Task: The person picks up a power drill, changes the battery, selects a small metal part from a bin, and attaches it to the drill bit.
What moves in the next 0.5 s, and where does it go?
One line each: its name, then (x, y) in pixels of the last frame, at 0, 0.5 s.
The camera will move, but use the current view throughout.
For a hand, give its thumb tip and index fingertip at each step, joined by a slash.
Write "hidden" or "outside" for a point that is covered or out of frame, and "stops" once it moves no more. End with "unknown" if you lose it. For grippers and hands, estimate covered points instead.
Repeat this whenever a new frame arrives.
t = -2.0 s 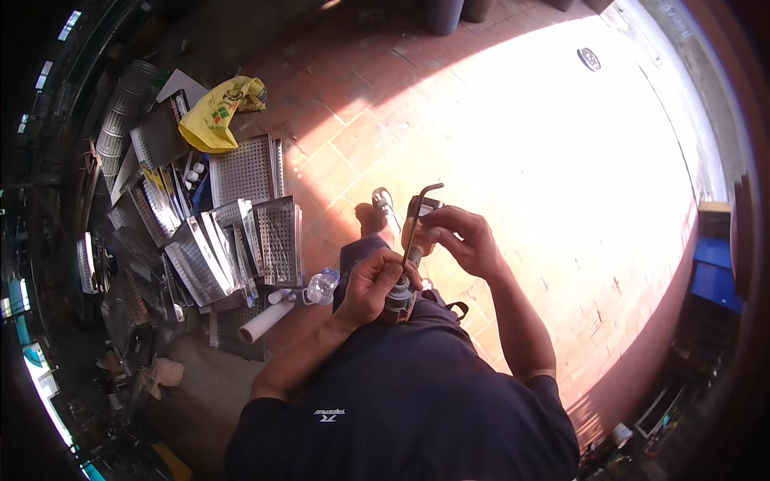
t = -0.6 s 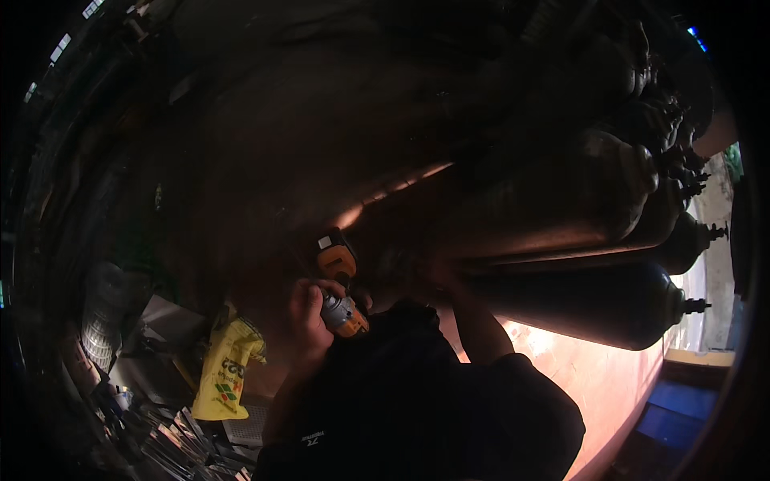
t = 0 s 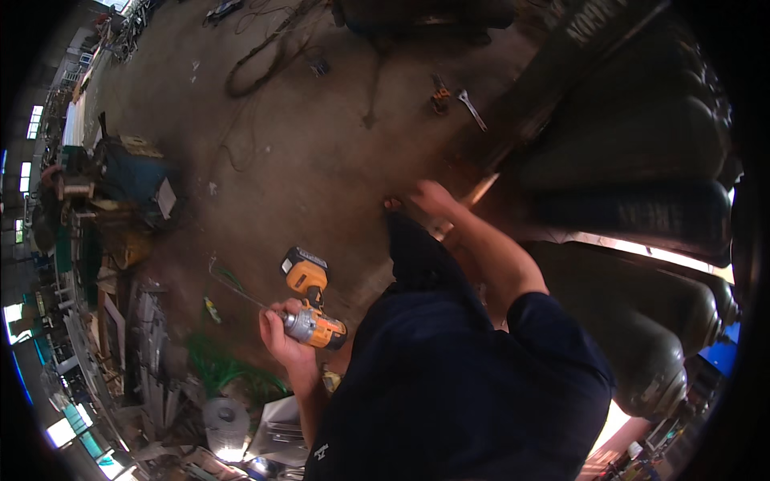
left hand: (268, 311)/(279, 305) (125, 420)/(128, 419)

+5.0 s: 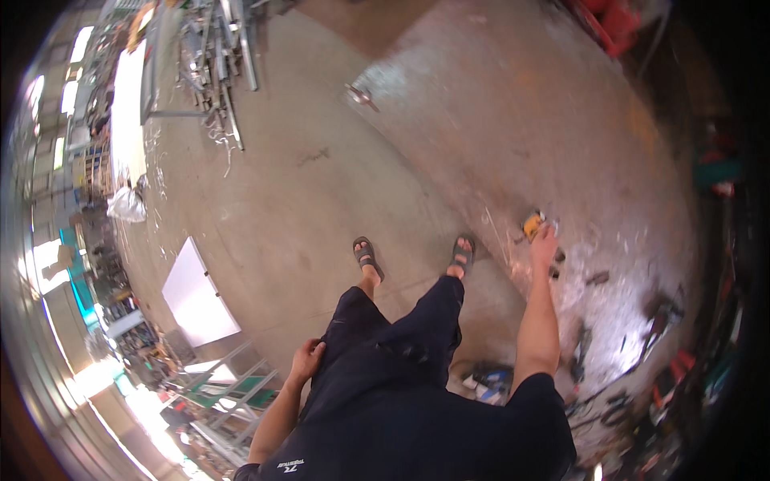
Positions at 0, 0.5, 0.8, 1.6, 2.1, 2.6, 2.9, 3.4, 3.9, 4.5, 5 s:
long L-shaped hex key: hidden (291, 203) (242, 122) (282, 2) outside outside outside hidden hidden hidden hidden
left hand: (322, 344)/(319, 342) (285, 211)/(288, 203) (220, 127)/(228, 138) (234, 91)/(235, 95) outside outside outside outside outside stops
right hand: (542, 225)/(542, 227) (300, 207)/(305, 206) (264, 116)/(269, 116) (351, 4)/(360, 7) outside outside outside outside outside outside outside

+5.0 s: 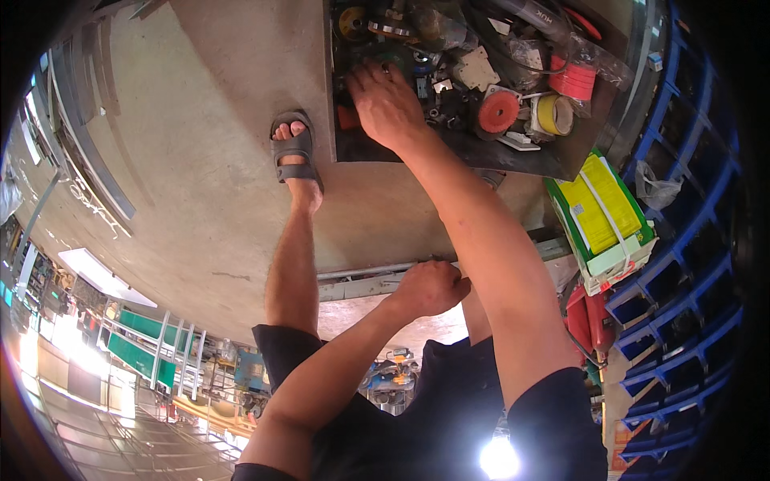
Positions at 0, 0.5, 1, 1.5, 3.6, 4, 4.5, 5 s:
dark round grinding disc: (385, 66) (402, 69) (416, 73) (438, 99) (448, 107) stops
orange plastic switch part: (348, 117) (348, 117) (348, 117) (348, 117) (409, 101) (408, 115) stops
right hand: (363, 99)/(352, 74) (373, 110)/(372, 90) (386, 123)/(395, 104) (409, 123)/(422, 115) (440, 129)/(453, 124) (443, 130)/(451, 124) (446, 128)/(453, 123) (354, 79)/(342, 63)

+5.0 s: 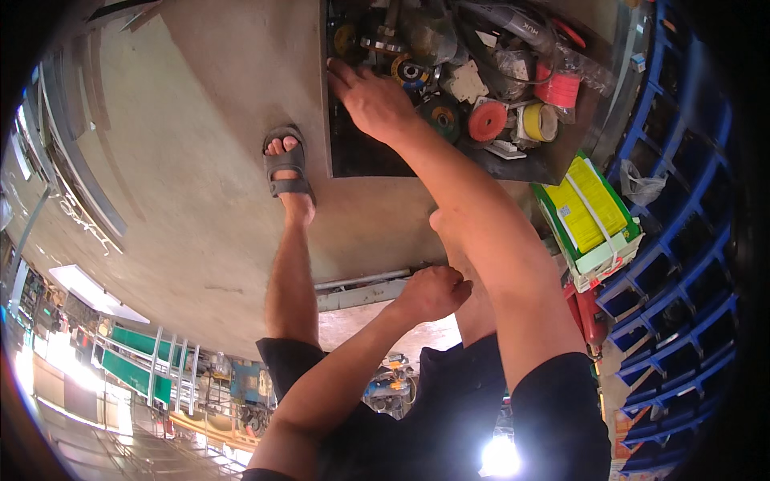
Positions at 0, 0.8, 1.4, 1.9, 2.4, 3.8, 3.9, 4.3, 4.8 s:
long L-shaped hex key: hidden (395, 252) (460, 285) (688, 398) hidden hidden hidden hidden hidden
left hand: (464, 283)/(450, 292) (395, 269)/(387, 271) (321, 294)/(310, 294) outside/(566, 457) (393, 363)/(354, 332) unknown
right hand: (349, 96)/(337, 79) (469, 344)/(485, 320) (453, 361)/(479, 325) (511, 357)/(499, 331) (578, 369)/(569, 357) unknown

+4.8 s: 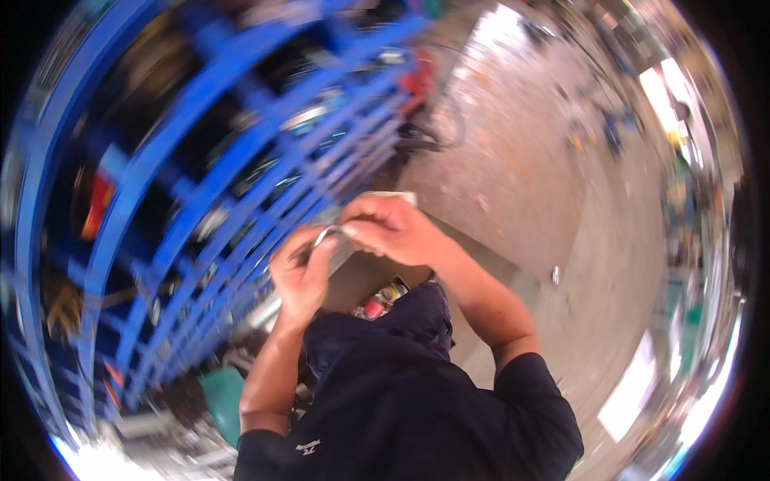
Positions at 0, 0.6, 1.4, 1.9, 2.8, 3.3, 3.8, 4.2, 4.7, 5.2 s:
orange cordless impact drill: (577, 141) (577, 141) (577, 141) (577, 141) (577, 141) (580, 143) (622, 151) (658, 152) (676, 172) (680, 175)
long L-shaped hex key: (315, 244) hidden hidden hidden hidden (647, 200) (647, 171) (663, 165) (677, 179) (678, 181)
small metal bit: (336, 228) (588, 276) (648, 333) (659, 302) (651, 233) (642, 199) (638, 165) (662, 155) (679, 173) (680, 176)
left hand: (328, 241)/(327, 228) (588, 270)/(585, 269) (651, 328)/(648, 330) (659, 299)/(657, 299) (640, 183)/(640, 185) (642, 199)/(643, 200) (640, 165)/(637, 166) (662, 157)/(660, 157) (679, 174)/(679, 172) (681, 178)/(679, 174)
right hand: (348, 229)/(341, 231) (591, 282)/(589, 277) (645, 338)/(646, 337) (656, 317)/(654, 316) (626, 185)/(620, 181) (575, 152)/(573, 140) (624, 164)/(619, 162) (656, 169)/(652, 166) (669, 180)/(666, 173) (672, 182)/(673, 175)

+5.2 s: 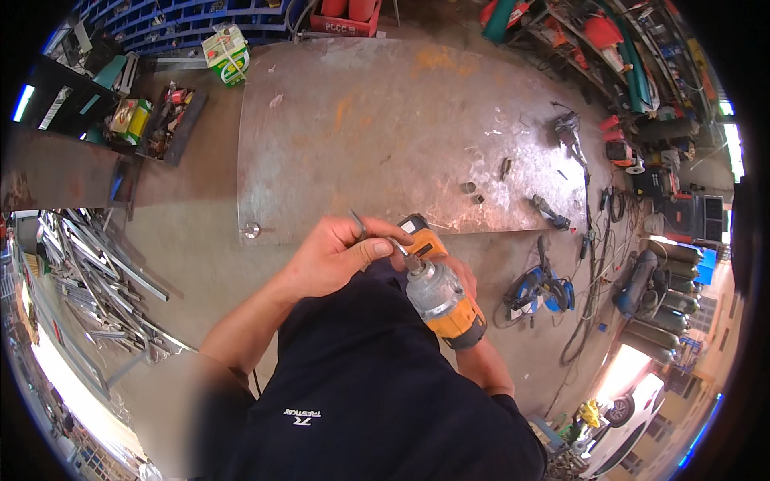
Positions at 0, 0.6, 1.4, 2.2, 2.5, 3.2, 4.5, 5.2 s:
orange cordless impact drill: (440, 295) (446, 271) (460, 209) (447, 162) (442, 173) stops
long L-shaped hex key: (360, 226) (327, 218) (347, 244) (344, 322) (327, 318) (274, 306) (82, 250) (73, 139)
small metal bit: (399, 248) (355, 194) (359, 238) (352, 312) (335, 306) (287, 287) (78, 242) (73, 132)
left hand: (387, 244)/(406, 243) (338, 189)/(347, 195) (358, 241)/(355, 246) (352, 313)/(348, 320) (347, 313)/(347, 314) (283, 293)/(284, 283) (83, 241)/(88, 238) (77, 132)/(81, 132)
right hand: (410, 283)/(422, 266) (411, 276)/(420, 253) (446, 226)/(448, 215) (431, 170)/(444, 166) (425, 181)/(442, 175) (445, 182)/(453, 185) (74, 239)/(70, 237) (69, 129)/(69, 130)

